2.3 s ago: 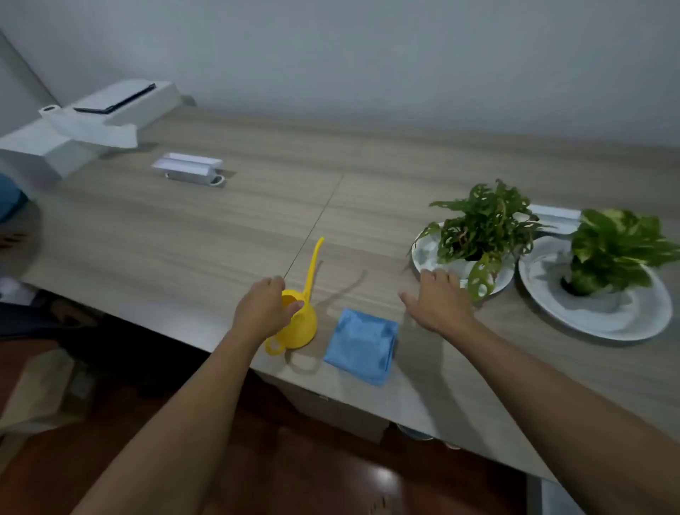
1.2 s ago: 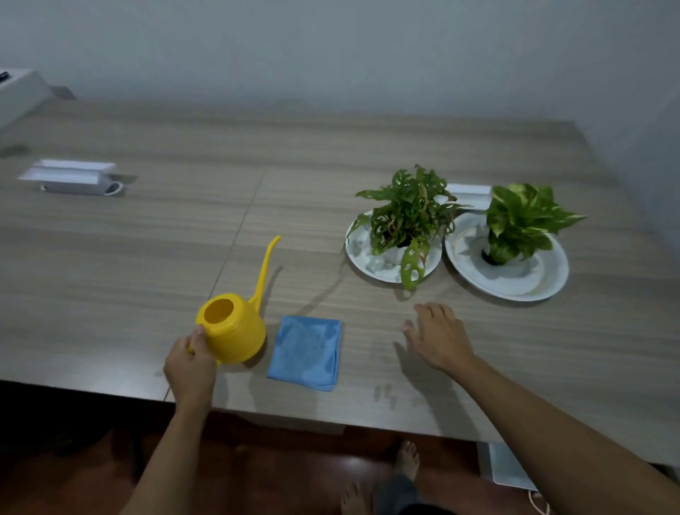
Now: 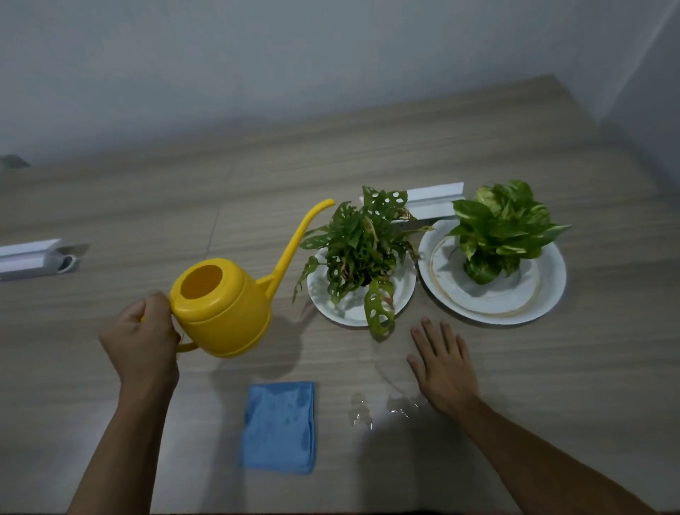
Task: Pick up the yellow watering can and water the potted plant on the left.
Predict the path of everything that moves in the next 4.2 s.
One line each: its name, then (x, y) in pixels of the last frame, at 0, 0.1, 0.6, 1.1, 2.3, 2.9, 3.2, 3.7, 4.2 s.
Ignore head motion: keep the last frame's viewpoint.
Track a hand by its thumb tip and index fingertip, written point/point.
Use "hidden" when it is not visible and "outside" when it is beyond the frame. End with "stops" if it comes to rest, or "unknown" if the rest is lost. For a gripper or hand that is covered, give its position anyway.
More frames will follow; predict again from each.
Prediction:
yellow watering can: (223, 308) (223, 302) (216, 283) (207, 279) (209, 276) (215, 263) (202, 271) (206, 277) (212, 263)
left hand: (162, 298)/(170, 326) (164, 291)/(170, 318) (158, 267)/(159, 294) (151, 242)/(154, 277) (157, 233)/(157, 269) (163, 222)/(163, 257) (149, 228)/(151, 263) (156, 233)/(149, 271) (163, 221)/(164, 256)
right hand: (414, 357)/(418, 332) (410, 351)/(415, 327) (404, 353)/(415, 329) (403, 356)/(415, 331) (403, 344)/(415, 323) stops

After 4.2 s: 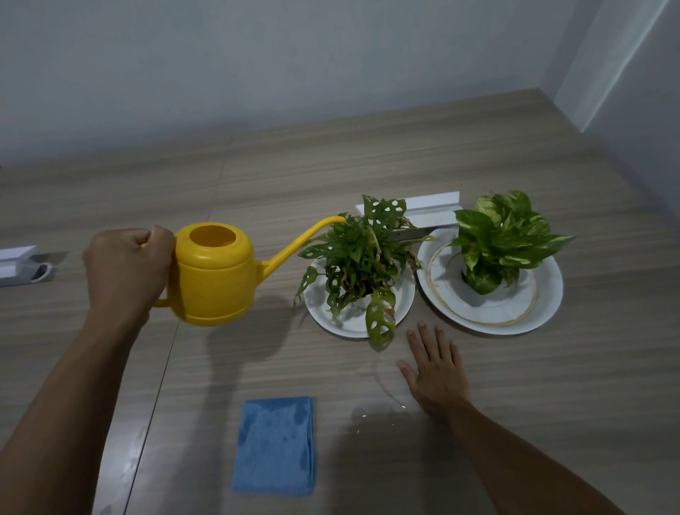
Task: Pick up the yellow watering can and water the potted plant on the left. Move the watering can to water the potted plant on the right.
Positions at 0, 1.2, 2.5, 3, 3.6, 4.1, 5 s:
yellow watering can: (212, 275) (211, 274) (201, 281) (202, 278) (203, 274) (216, 293) (337, 286)
left hand: (158, 229)/(159, 267) (153, 227)/(154, 267) (144, 225)/(148, 269) (148, 216)/(149, 261) (152, 214)/(157, 257) (157, 253)/(147, 288) (282, 249)/(275, 280)
right hand: (403, 358)/(414, 331) (405, 357)/(416, 332) (405, 357)/(416, 332) (404, 358)/(416, 333) (404, 359)/(416, 333) (411, 361)/(420, 329) (526, 379)/(534, 346)

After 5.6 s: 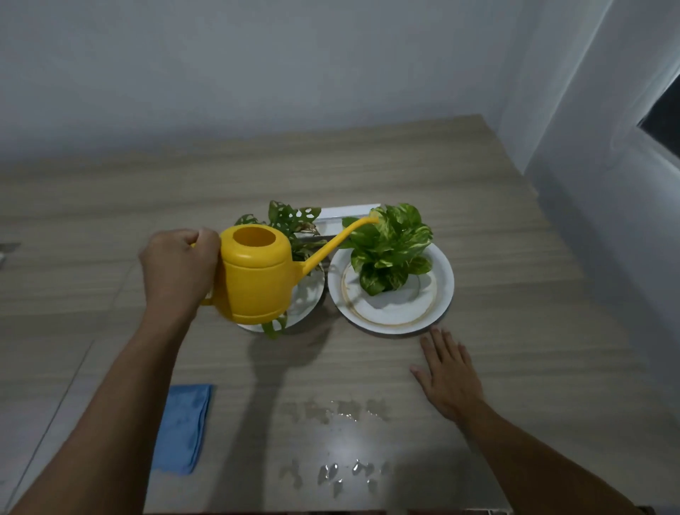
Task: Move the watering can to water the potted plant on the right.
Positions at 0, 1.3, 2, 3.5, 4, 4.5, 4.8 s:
yellow watering can: (256, 275) (256, 239) (262, 237) (259, 229) (262, 225) (263, 223) (270, 218)
left hand: (205, 230)/(195, 261) (223, 185)/(216, 219) (229, 182)/(223, 214) (227, 170)/(215, 203) (231, 163)/(220, 196) (232, 159)/(218, 191) (241, 154)/(227, 186)

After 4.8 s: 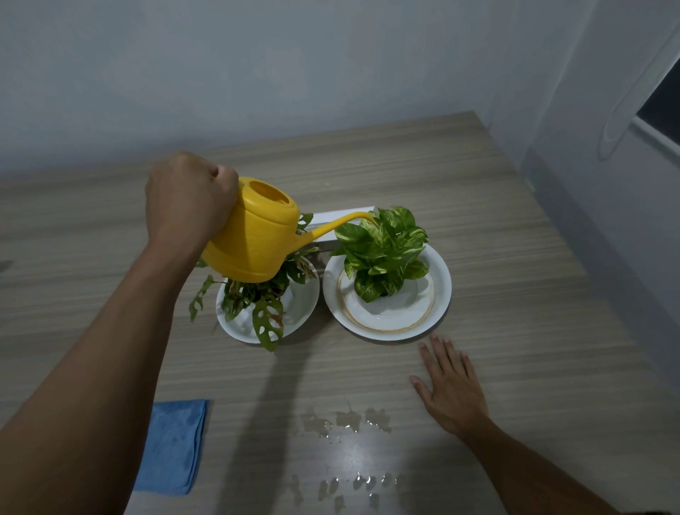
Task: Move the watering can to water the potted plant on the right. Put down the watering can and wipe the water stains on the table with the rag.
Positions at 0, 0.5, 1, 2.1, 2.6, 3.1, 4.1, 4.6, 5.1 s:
yellow watering can: (253, 231) (247, 226) (253, 218) (263, 209) (265, 209) (253, 272) (51, 384) (36, 444) (43, 449)
left hand: (219, 167)/(206, 201) (217, 156)/(202, 192) (226, 145)/(211, 181) (245, 127)/(233, 164) (249, 124)/(235, 158) (202, 230)/(198, 262) outside outside outside/(3, 500)
right hand: (415, 376)/(426, 347) (416, 375)/(425, 347) (416, 376)/(426, 348) (416, 374)/(426, 349) (416, 375)/(427, 349) (415, 374)/(427, 355) (265, 402)/(279, 381) (208, 420)/(228, 392) (213, 415)/(227, 384)

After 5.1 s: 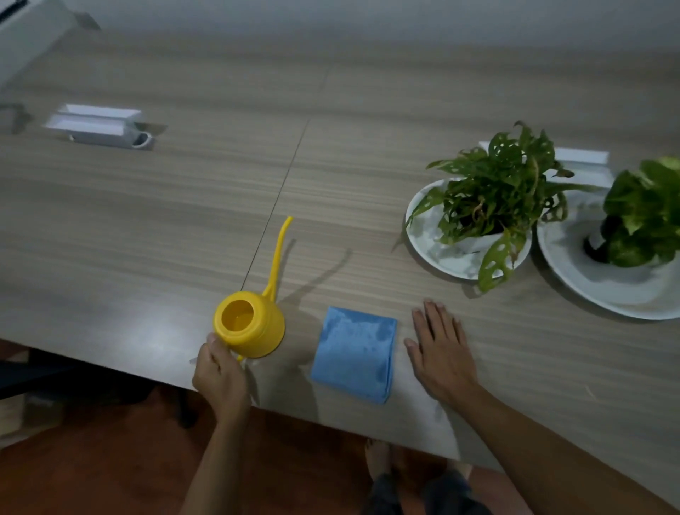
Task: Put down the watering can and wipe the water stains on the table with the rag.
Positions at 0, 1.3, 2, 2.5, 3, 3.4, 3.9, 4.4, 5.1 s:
folded blue rag: (355, 354) (366, 367) (348, 331) (342, 328) (346, 339) (390, 327) (411, 338) (383, 327) (402, 378)
left hand: (211, 337)/(230, 360) (401, 383)/(388, 344) (365, 329)/(359, 304) (360, 328)/(353, 302) (367, 339)/(358, 313) (415, 333)/(411, 301) (437, 345)/(433, 314) (408, 332)/(400, 305) (430, 382)/(420, 351)
right hand: (412, 339)/(419, 311) (468, 322)/(473, 297) (467, 322)/(472, 296) (466, 324)/(472, 299) (467, 323)/(471, 296) (492, 320)/(497, 295) (505, 321)/(508, 297) stops

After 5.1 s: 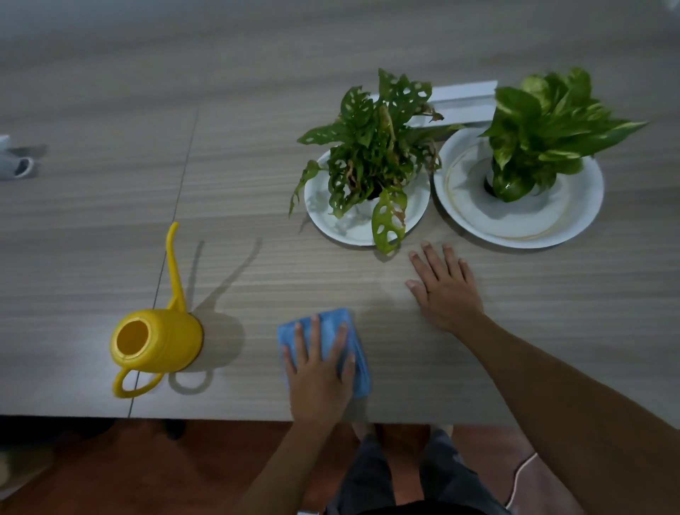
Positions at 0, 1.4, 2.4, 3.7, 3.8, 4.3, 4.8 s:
folded blue rag: (324, 356) (357, 320) (372, 338) (431, 330) (401, 333) (421, 317) (434, 324)
left hand: (347, 354)/(336, 325) (380, 319)/(368, 291) (394, 337)/(379, 310) (453, 331)/(446, 300) (423, 334)/(412, 303) (442, 314)/(426, 285) (456, 319)/(438, 289)
right hand: (413, 280)/(416, 252) (455, 288)/(453, 261) (493, 291)/(489, 266) (515, 293)/(509, 265) (533, 290)/(528, 262) (541, 290)/(535, 263) (543, 278)/(539, 258)

